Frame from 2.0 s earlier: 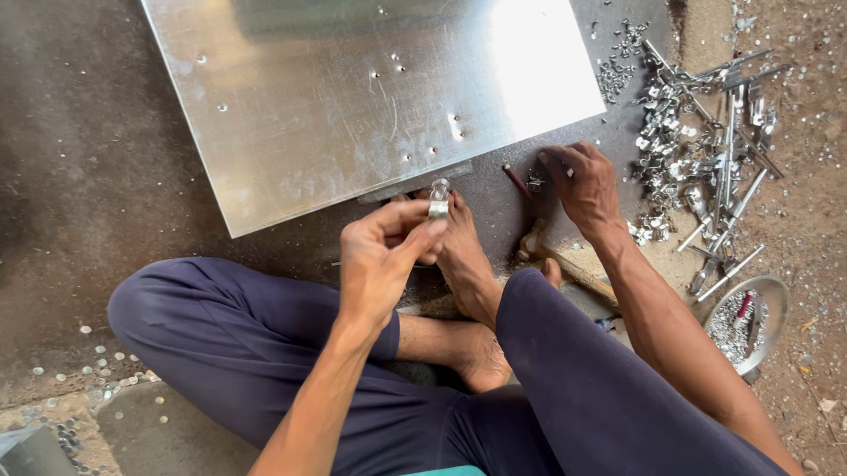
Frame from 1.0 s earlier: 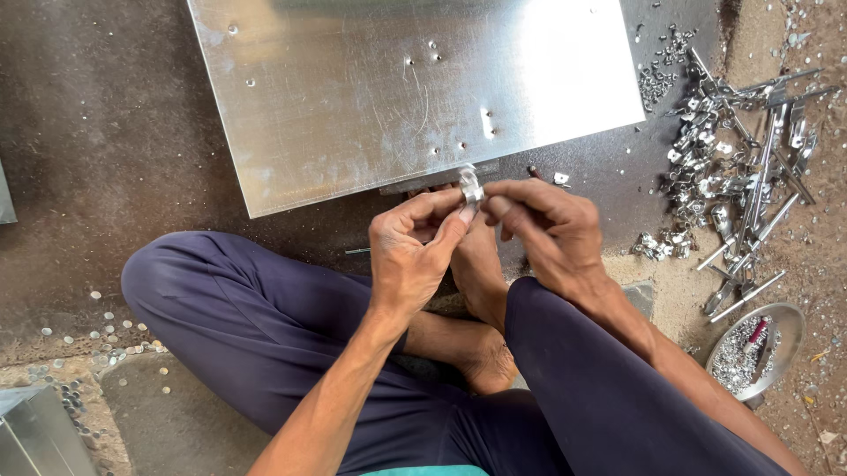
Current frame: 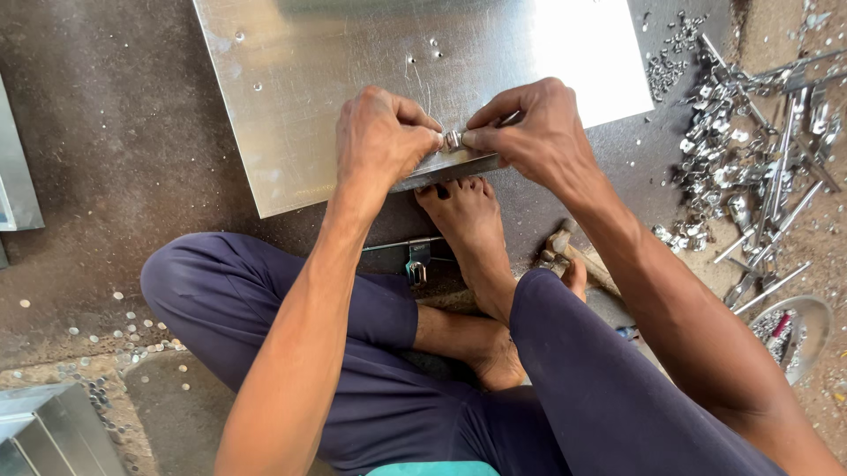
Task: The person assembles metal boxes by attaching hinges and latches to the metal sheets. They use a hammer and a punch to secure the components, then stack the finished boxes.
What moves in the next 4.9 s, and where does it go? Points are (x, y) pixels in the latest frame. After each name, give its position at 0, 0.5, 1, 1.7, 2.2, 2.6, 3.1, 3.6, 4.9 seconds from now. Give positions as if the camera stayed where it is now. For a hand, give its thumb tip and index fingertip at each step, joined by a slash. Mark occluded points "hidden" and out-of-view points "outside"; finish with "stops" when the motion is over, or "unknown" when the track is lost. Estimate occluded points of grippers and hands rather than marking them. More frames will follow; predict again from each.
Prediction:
galvanized metal box lid: (423, 59) (423, 59) outside (422, 68) (395, 15) outside (369, 17) (370, 19) (359, 29)
wooden-handled hammer: (585, 264) hidden hidden hidden hidden hidden hidden hidden (614, 284)
rectangular steel anvil block: (447, 169) (447, 169) (447, 169) (477, 173) (495, 176) (472, 123) hidden hidden hidden
left hand: (433, 147)/(435, 136) (455, 244)/(447, 246) outside/(722, 330) (396, 199)/(398, 193) (421, 112)/(427, 119) (408, 43)/(408, 60) (420, 169)/(415, 172) (416, 160)/(428, 162) (417, 147)/(373, 111)
right hand: (480, 137)/(482, 125) (458, 188)/(452, 138) (668, 157)/(717, 176) (554, 169)/(492, 165) (464, 212)/(510, 103) (432, 77)/(478, 99) (544, 146)/(549, 142) (544, 131)/(553, 131) (436, 226)/(425, 210)

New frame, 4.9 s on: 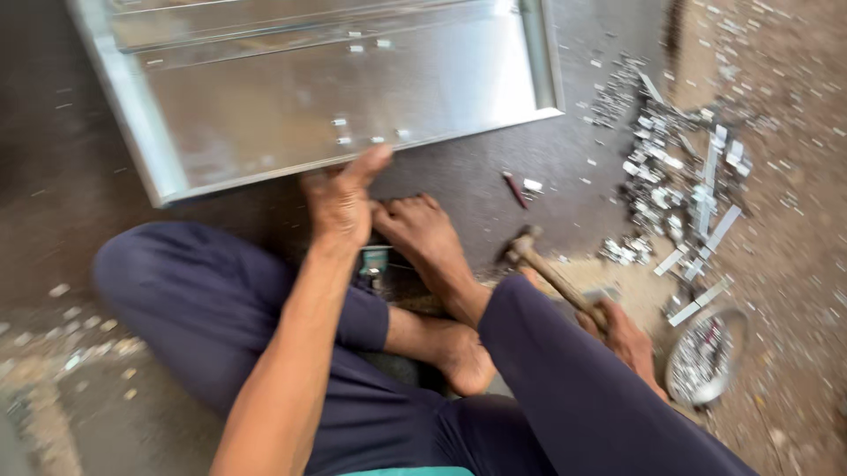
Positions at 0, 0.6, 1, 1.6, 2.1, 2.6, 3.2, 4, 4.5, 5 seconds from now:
galvanized metal box lid: (331, 50) (343, 52) (350, 48) (370, 28) (365, 26) (410, 32) (427, 33) (448, 21) outside outside
wooden-handled hammer: (559, 282) (460, 176) (589, 101) (533, 132) (543, 45) (523, 98) (539, 179) (575, 199) (620, 242) (620, 242)
small square metal latch plate: (532, 186) (532, 186) (532, 186) (532, 186) (532, 186) (532, 186) (532, 186) (532, 186) (513, 193) (490, 202)
left hand: (382, 155)/(342, 123) (391, 164)/(365, 137) (389, 163)/(366, 140) (350, 147)/(356, 143) (412, 152)/(409, 164) (407, 152)/(389, 132) (400, 155)/(381, 132) (399, 150)/(371, 123) (567, 194)/(566, 193) (521, 202)/(516, 167)
right hand: (400, 232)/(389, 216) (497, 234)/(510, 251) (393, 229)/(371, 203) (535, 194)/(539, 226) (490, 138)/(523, 135) (514, 183)/(520, 191) (531, 230)/(530, 239) (552, 252)/(548, 249) (625, 189)/(622, 185) (620, 139)/(621, 137)

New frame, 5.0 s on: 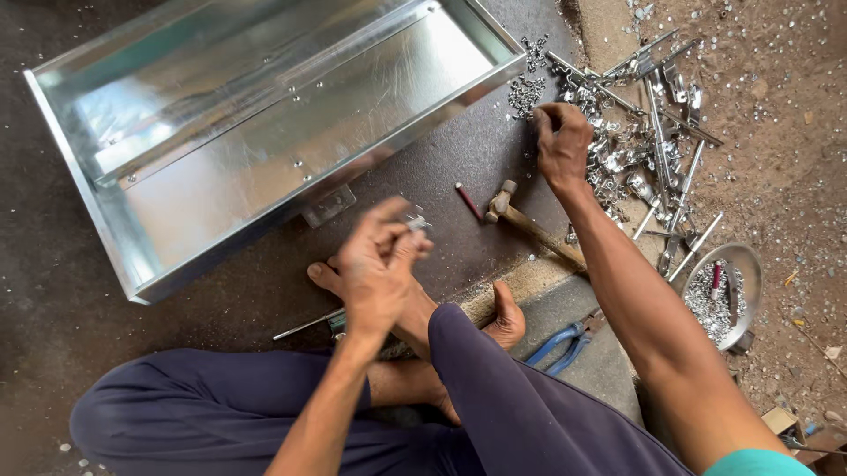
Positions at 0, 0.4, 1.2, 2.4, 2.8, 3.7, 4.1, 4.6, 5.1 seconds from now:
galvanized metal box lid: (271, 106) (271, 106) (271, 106) (271, 106) (217, 82) (165, 40) (219, 164) (227, 145) (232, 133)
small square metal latch plate: (418, 225) (425, 224) (418, 219) (393, 229) (381, 197) outside hidden hidden hidden
left hand: (416, 231)/(402, 198) (428, 239)/(418, 213) (420, 232)/(416, 218) (382, 242)/(382, 230) (289, 172)/(277, 133) (141, 8)/outside (241, 171)/(230, 140) (287, 234)/(292, 210) (321, 238)/(309, 220)
right hand: (538, 115)/(539, 112) (528, 110)/(534, 109) (505, 41)/(507, 41) (394, 226)/(391, 208) (389, 203)/(383, 182) (174, 20)/outside (326, 138)/(315, 146) (342, 182)/(347, 186) (393, 184)/(414, 160)

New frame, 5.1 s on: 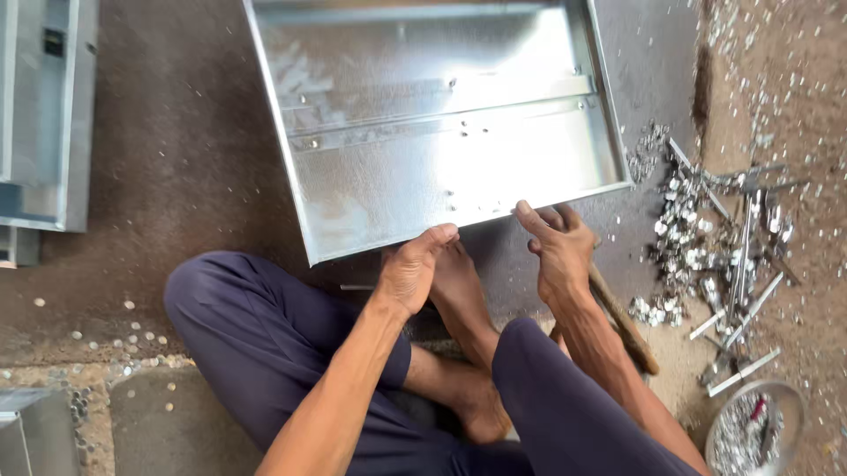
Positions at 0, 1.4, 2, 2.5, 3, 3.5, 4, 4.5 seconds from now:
galvanized metal box lid: (439, 116) (458, 135) (459, 139) (476, 128) (463, 93) (458, 106) (465, 105) (464, 115)
wooden-handled hammer: (614, 307) (524, 241) (722, 392) (568, 294) (531, 288) (558, 295) (580, 301) (501, 225)
left hand: (447, 230)/(438, 213) (438, 238)/(426, 221) (439, 245)/(427, 225) (449, 197)/(452, 197) (403, 132)/(426, 146) (361, 203)/(358, 216) (386, 168)/(351, 165) (381, 177)/(351, 165)
right hand: (519, 208)/(536, 196) (534, 283)/(541, 299) (444, 275)/(447, 265) (565, 321)/(570, 284) (427, 249)/(420, 201) (501, 224)/(493, 196) (598, 341)/(600, 334) (546, 275)/(541, 277)

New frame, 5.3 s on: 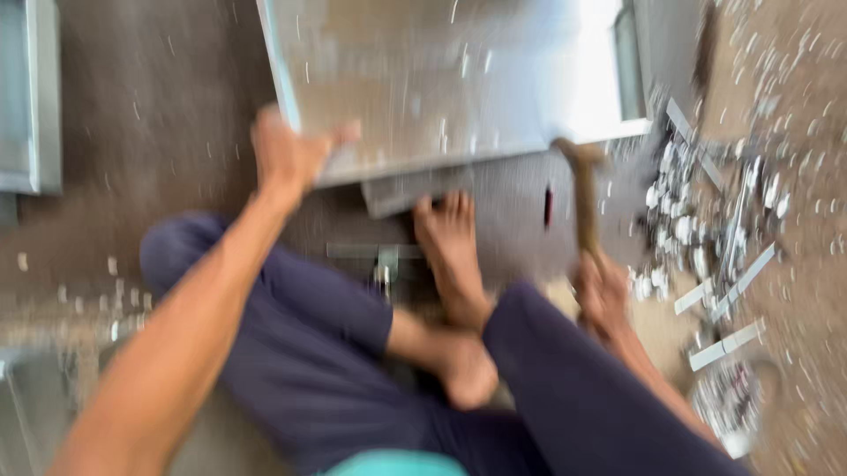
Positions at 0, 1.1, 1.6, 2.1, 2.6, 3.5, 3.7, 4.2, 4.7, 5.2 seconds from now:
galvanized metal box lid: (453, 53) (445, 141) (482, 92) (477, 130) stops
wooden-handled hammer: (585, 205) hidden (617, 234) stops
small metal loop bracket: hidden (305, 105) (356, 46) (410, 122) stops
small square metal latch plate: hidden (283, 66) (335, 9) (419, 93) (419, 93) hidden hidden hidden hidden hidden
sliding bolt latch with rod: (386, 260) hidden (358, 252) (338, 197) (459, 134) (436, 92) (430, 94) (425, 92) (421, 101) (432, 109)
left hand: (360, 132)/(322, 145) (340, 238)/(341, 198) (419, 257)/(426, 246) (340, 216)/(351, 193) (442, 155)/(453, 138) (457, 111)/(455, 98) (459, 107)/(453, 94) (453, 110)/(453, 92) (454, 114)/(457, 101) (425, 106)/(412, 70)
right hand: (576, 266)/(567, 266) (643, 173)/(597, 193) (660, 133)/(623, 123) (651, 172)/(640, 185) (650, 104)/(652, 98) (514, 81)/(511, 78) (466, 83)/(467, 86) (481, 53)/(481, 54) (477, 111)/(498, 87) (478, 122)/(481, 93)

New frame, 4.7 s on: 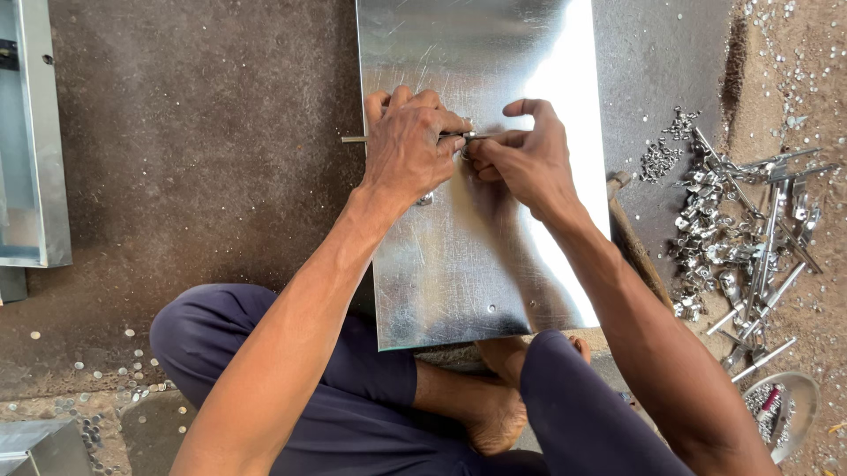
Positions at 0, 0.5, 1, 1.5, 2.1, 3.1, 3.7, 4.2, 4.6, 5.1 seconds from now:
galvanized metal box lid: (483, 159) (483, 159) (488, 180) (766, 180) (469, 166) (422, 86) (395, 132) (404, 99) (406, 107) (410, 116)
wooden-handled hammer: (635, 249) (635, 249) (635, 249) (635, 249) (635, 249) (635, 249) (635, 250) (557, 224) (515, 208) (518, 197)
sliding bolt latch with rod: (426, 139) (439, 144) (487, 158) (504, 221) (521, 285) (448, 181) (439, 280) (438, 251) (448, 254) (448, 261)
rectangular steel anvil block: hidden hidden hidden (420, 385) hidden (487, 252) hidden hidden hidden hidden
left hand: (463, 145)/(466, 129) (430, 146)/(415, 111) (495, 356)/(485, 206) (685, 384)/outside (434, 233)/(449, 220) (374, 110)/(409, 93) (396, 223)/(411, 207) (427, 200)/(420, 187) (431, 196)/(423, 185) (433, 194)/(424, 180)
right hand: (488, 142)/(512, 111) (490, 155)/(493, 119) (524, 187)/(526, 154) (692, 262)/(662, 249) (533, 239)/(498, 226) (445, 183)/(484, 153) (642, 294)/(659, 285) (574, 309)/(562, 298) (540, 281)/(537, 294) (538, 260)/(537, 287)

